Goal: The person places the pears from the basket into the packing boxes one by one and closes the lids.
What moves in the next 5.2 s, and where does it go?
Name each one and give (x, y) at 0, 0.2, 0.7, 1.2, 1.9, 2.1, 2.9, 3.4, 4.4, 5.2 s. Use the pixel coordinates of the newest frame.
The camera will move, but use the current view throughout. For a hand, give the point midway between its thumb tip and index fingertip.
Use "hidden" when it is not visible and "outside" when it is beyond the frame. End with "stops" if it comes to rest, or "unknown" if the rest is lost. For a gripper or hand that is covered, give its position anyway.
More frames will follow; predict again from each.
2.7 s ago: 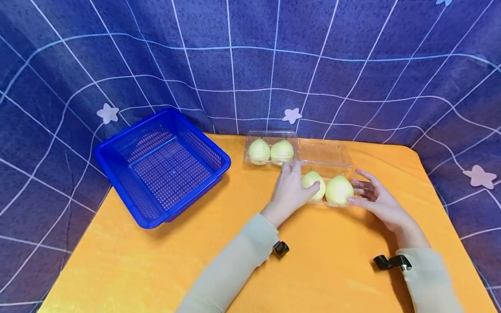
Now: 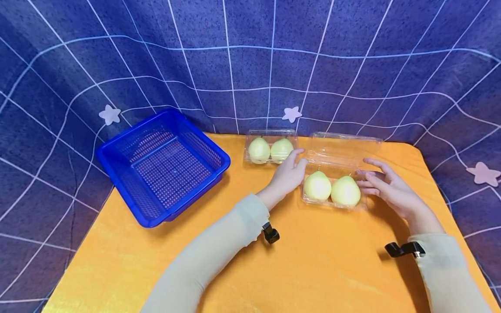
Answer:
left hand: (301, 152) (298, 153) (300, 161) (298, 174) (298, 183) (298, 183) (299, 187) stops
right hand: (361, 168) (364, 168) (368, 173) (361, 188) (359, 195) stops

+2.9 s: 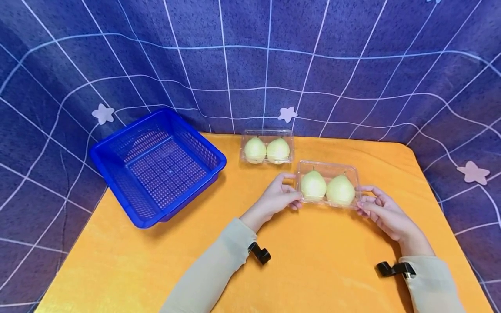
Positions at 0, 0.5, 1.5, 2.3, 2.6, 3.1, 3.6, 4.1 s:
clear plastic clamshell box: (328, 184) (327, 184) (328, 184) (327, 184) (328, 184) (332, 160) (333, 150) (328, 150)
pale yellow pear: (313, 186) (313, 186) (313, 186) (313, 186) (314, 185) (319, 161) (320, 152) (317, 153)
left hand: (295, 186) (294, 186) (294, 187) (295, 187) (296, 185) (301, 162) (301, 152) (299, 156)
right hand: (353, 197) (353, 197) (353, 197) (352, 196) (353, 195) (357, 169) (354, 157) (349, 156)

